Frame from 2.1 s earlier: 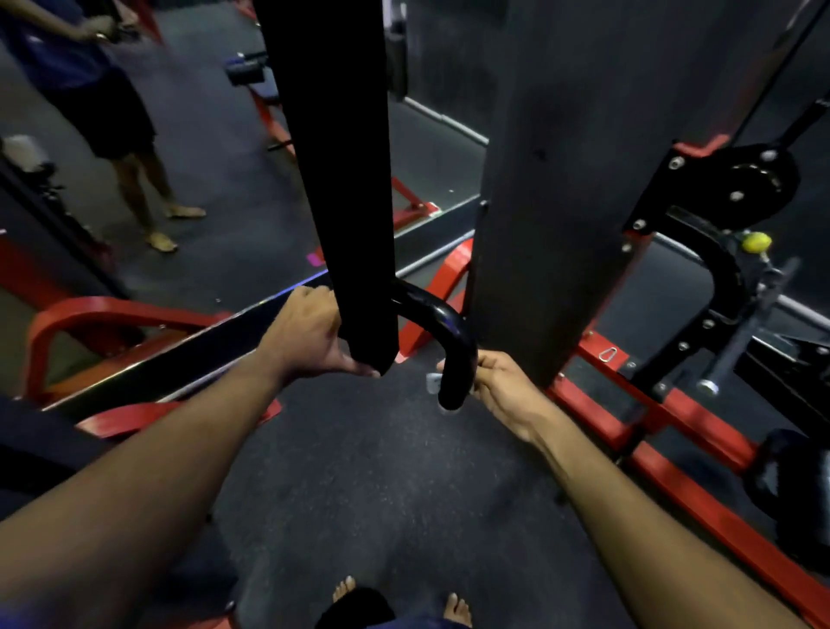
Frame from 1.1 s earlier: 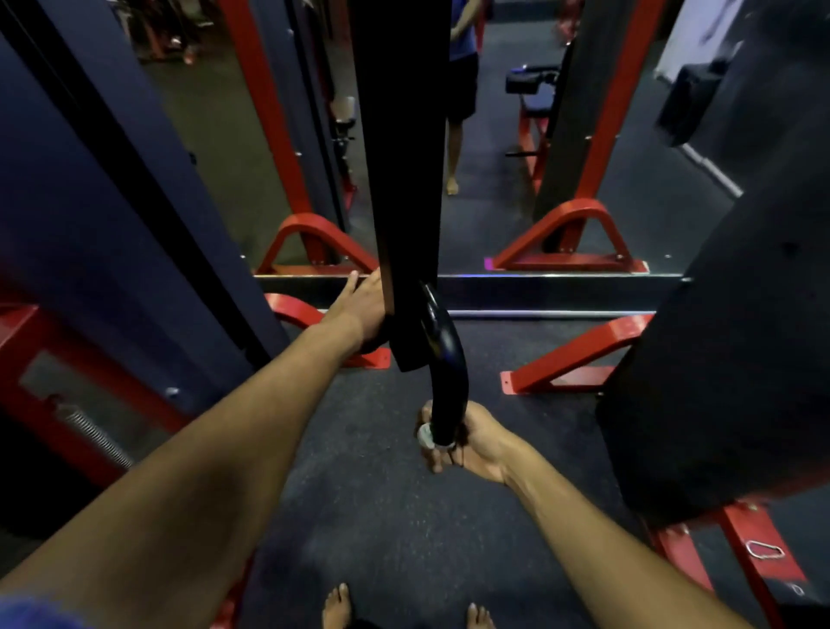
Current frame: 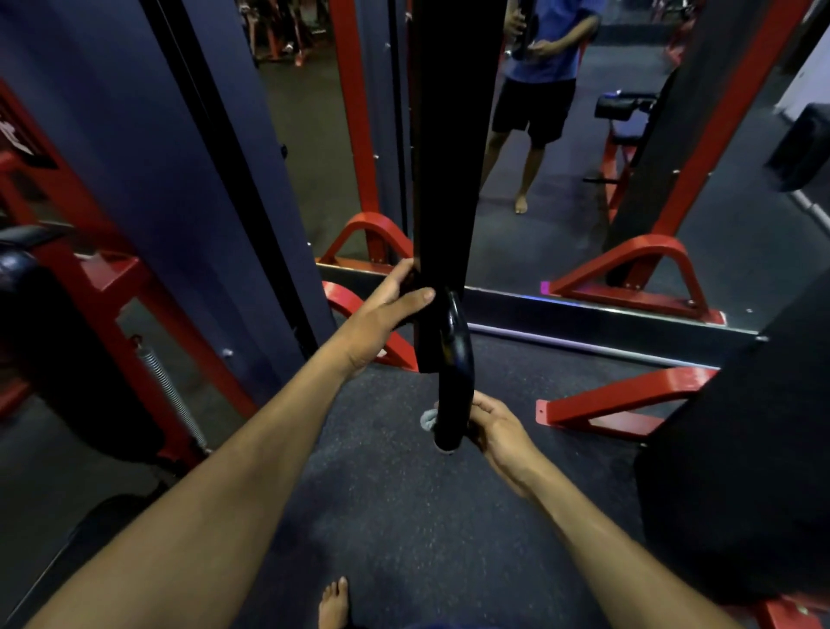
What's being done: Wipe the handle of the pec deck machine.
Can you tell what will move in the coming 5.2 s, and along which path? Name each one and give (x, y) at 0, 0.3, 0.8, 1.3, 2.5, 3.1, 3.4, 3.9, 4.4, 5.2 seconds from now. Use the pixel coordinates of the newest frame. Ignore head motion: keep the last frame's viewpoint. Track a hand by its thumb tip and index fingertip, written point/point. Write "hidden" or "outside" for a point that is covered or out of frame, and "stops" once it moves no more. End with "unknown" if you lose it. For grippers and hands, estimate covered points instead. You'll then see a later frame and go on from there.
crumpled white wipe: (429, 419) (430, 398) (423, 401) (436, 350) (449, 320) (423, 330) (440, 358) (454, 355) (468, 322) (447, 440)
left hand: (430, 293)/(433, 266) (441, 275)/(431, 258) (422, 264)/(425, 253) (451, 199)/(453, 189) (446, 195)/(441, 204) (437, 199)/(434, 212) (438, 197)/(439, 205) (440, 204)/(440, 216) (440, 204)/(444, 220) (421, 212)/(428, 224)
right hand: (454, 403)/(433, 408) (460, 384)/(435, 389) (451, 382)/(428, 386) (459, 341)/(439, 334) (459, 329)/(451, 299) (433, 331)/(417, 327) (457, 377)/(437, 353) (462, 401)/(446, 372) (461, 327)/(443, 316) (442, 433)/(416, 426)

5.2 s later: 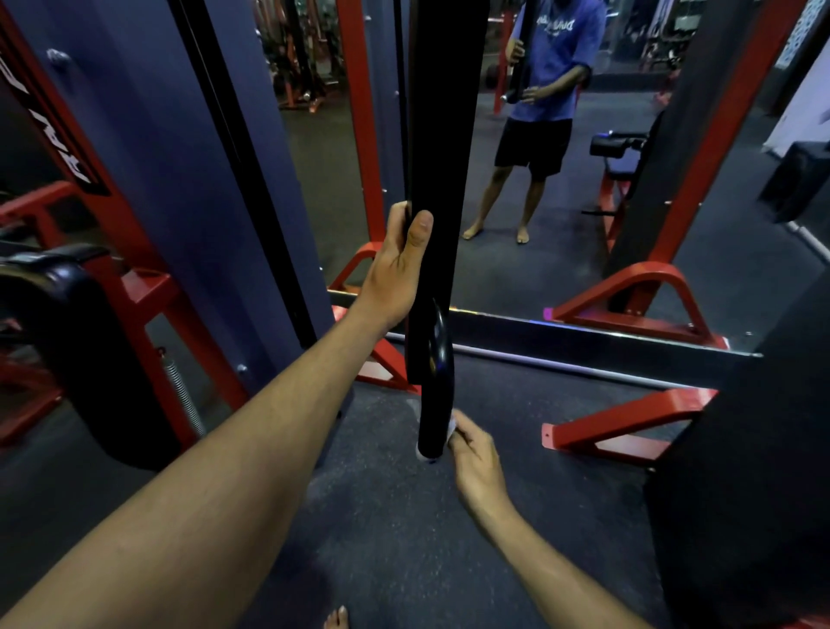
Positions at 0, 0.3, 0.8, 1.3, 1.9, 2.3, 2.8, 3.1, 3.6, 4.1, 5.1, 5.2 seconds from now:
crumpled white wipe: (450, 429) (441, 430) (459, 333) (444, 394) (431, 460) (455, 333) (423, 370) (437, 327) (420, 341) (398, 322) (465, 300) (467, 303)
left hand: (426, 220)/(433, 230) (421, 221)/(422, 224) (418, 219)/(424, 233) (414, 220)/(419, 230) (414, 222)/(423, 224) (423, 219)/(424, 236) (424, 230)/(426, 233) (426, 235)/(434, 231) (395, 287)/(414, 267) (414, 289)/(434, 276) (457, 290)/(477, 285) (457, 289)/(477, 284)
right hand: (446, 424)/(422, 417) (441, 427)/(416, 422) (463, 326)/(459, 312) (433, 389)/(418, 390) (429, 459)/(414, 456) (455, 337)/(453, 323) (446, 381)/(435, 363) (442, 328)/(441, 314) (413, 350)/(418, 336) (404, 335)/(395, 314) (455, 311)/(474, 301) (455, 314)/(476, 305)

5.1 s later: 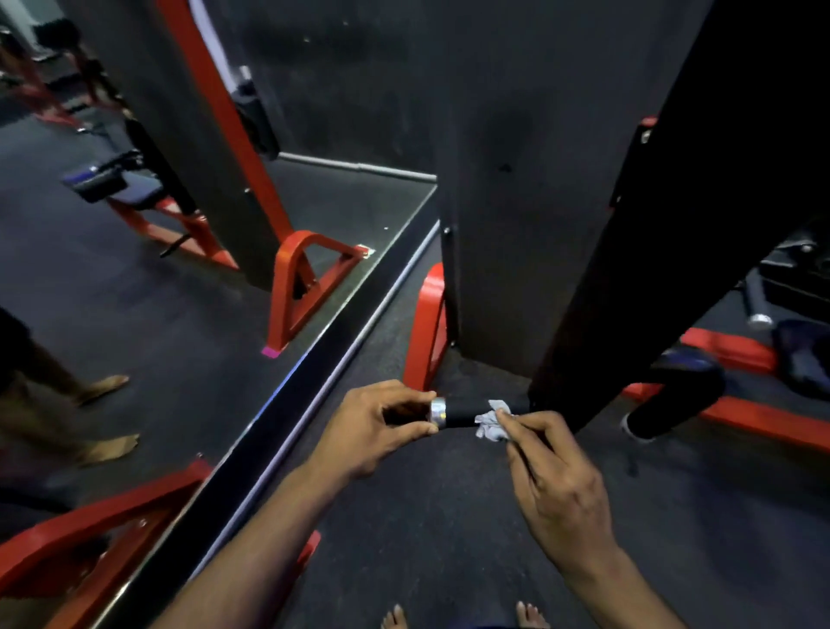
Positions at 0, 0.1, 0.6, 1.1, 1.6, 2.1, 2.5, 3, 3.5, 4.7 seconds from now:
crumpled white wipe: (494, 421) (494, 420) (486, 422) (520, 445) (501, 452) (513, 452) (507, 454) (472, 455) (468, 465) (513, 520)
left hand: (433, 429)/(435, 396) (433, 429)/(434, 397) (431, 433)/(437, 402) (431, 461)/(435, 435) (417, 446)/(427, 440) (448, 396)/(459, 401) (550, 408)/(614, 343) (577, 394)/(653, 365) (591, 414)/(663, 389) (577, 423)/(639, 399)
right hand: (516, 442)/(502, 409) (512, 444)/(503, 408) (496, 444)/(503, 402) (524, 465)/(532, 434) (496, 470)/(516, 440) (496, 472)/(531, 440) (502, 466)/(526, 451) (473, 468)/(491, 450) (470, 480)/(483, 460) (505, 506)/(510, 484)

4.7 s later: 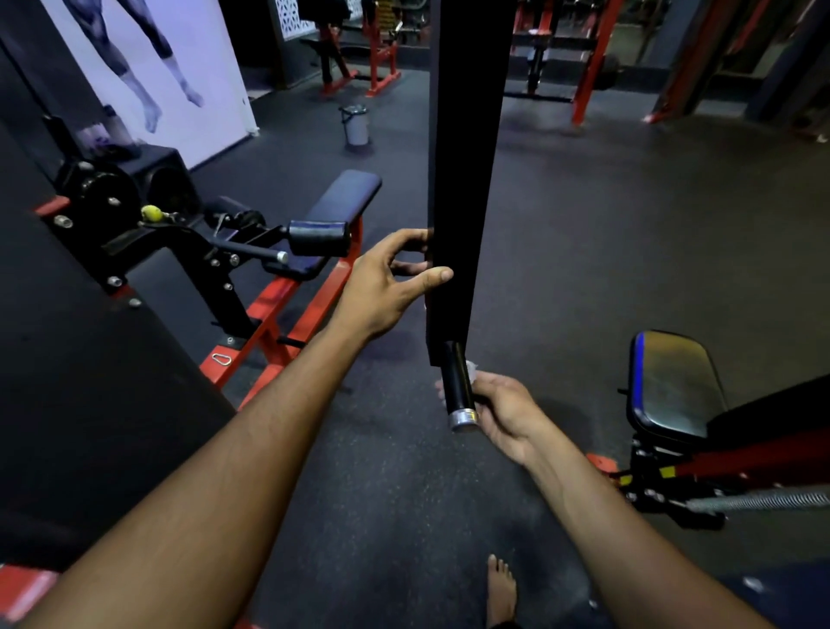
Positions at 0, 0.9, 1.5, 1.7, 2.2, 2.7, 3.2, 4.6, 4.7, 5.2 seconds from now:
crumpled white wipe: (469, 375) (462, 382) (465, 418) (461, 386) (428, 367) (437, 398) (463, 350) (427, 354) (442, 348) (466, 349)
right hand: (461, 380)/(443, 379) (453, 401)/(433, 398) (476, 418)/(475, 416) (470, 393)/(466, 385) (455, 389)/(434, 376) (432, 395)/(434, 397) (460, 355)/(459, 348) (435, 355)/(435, 348) (449, 349)/(452, 350) (459, 364)/(448, 358)

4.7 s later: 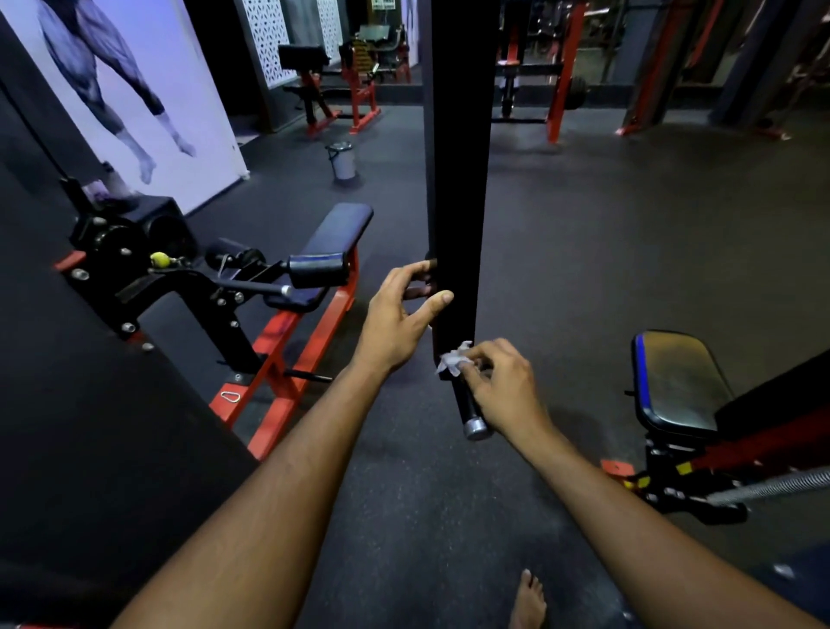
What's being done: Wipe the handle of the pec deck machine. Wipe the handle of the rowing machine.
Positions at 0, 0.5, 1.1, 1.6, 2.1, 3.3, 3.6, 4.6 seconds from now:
crumpled white wipe: (455, 361) (477, 359) (451, 366) (497, 432) (550, 383) (624, 244) (555, 204) (360, 185)
left hand: (449, 294)/(433, 268) (448, 296)/(438, 269) (451, 299)/(442, 271) (444, 313)/(428, 285) (541, 357)/(542, 352) (569, 253)/(564, 253) (505, 228)/(499, 229) (334, 209)/(330, 212)
right hand: (462, 361)/(465, 361) (472, 374)/(461, 370) (459, 368)/(461, 363) (501, 428)/(507, 430) (548, 376)/(551, 375) (627, 247)/(622, 244) (561, 209)/(554, 207) (358, 182)/(355, 185)

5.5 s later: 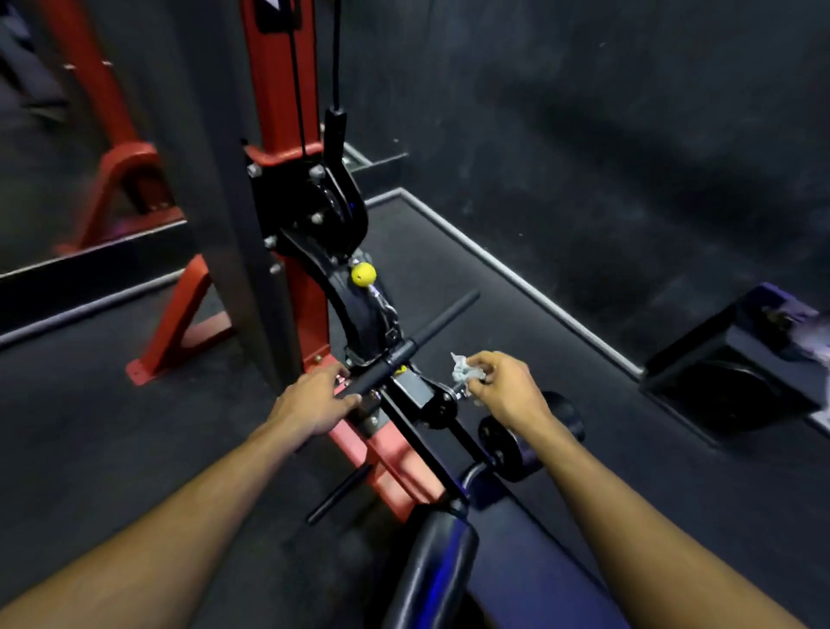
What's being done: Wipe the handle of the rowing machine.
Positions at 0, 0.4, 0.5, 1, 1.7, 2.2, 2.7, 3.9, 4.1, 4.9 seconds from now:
crumpled white wipe: (466, 372) (455, 338) (434, 326) (414, 331) (423, 330) (431, 324) (419, 344) (420, 336) (423, 336) (434, 331)
left hand: (363, 393)/(349, 375) (415, 379)/(389, 352) (419, 367)/(396, 339) (405, 362)/(392, 349) (384, 383)/(379, 358) (380, 379)/(377, 363) (381, 376)/(375, 359) (386, 378)/(383, 357) (387, 376)/(380, 357) (424, 336)/(413, 311)
right hand: (472, 380)/(464, 367) (454, 336)/(450, 331) (438, 327)/(433, 323) (420, 340)/(411, 332) (426, 337)/(420, 332) (427, 334)/(421, 328) (420, 352)/(414, 344) (420, 344)/(415, 337) (424, 342)/(420, 335) (434, 335)/(428, 329)

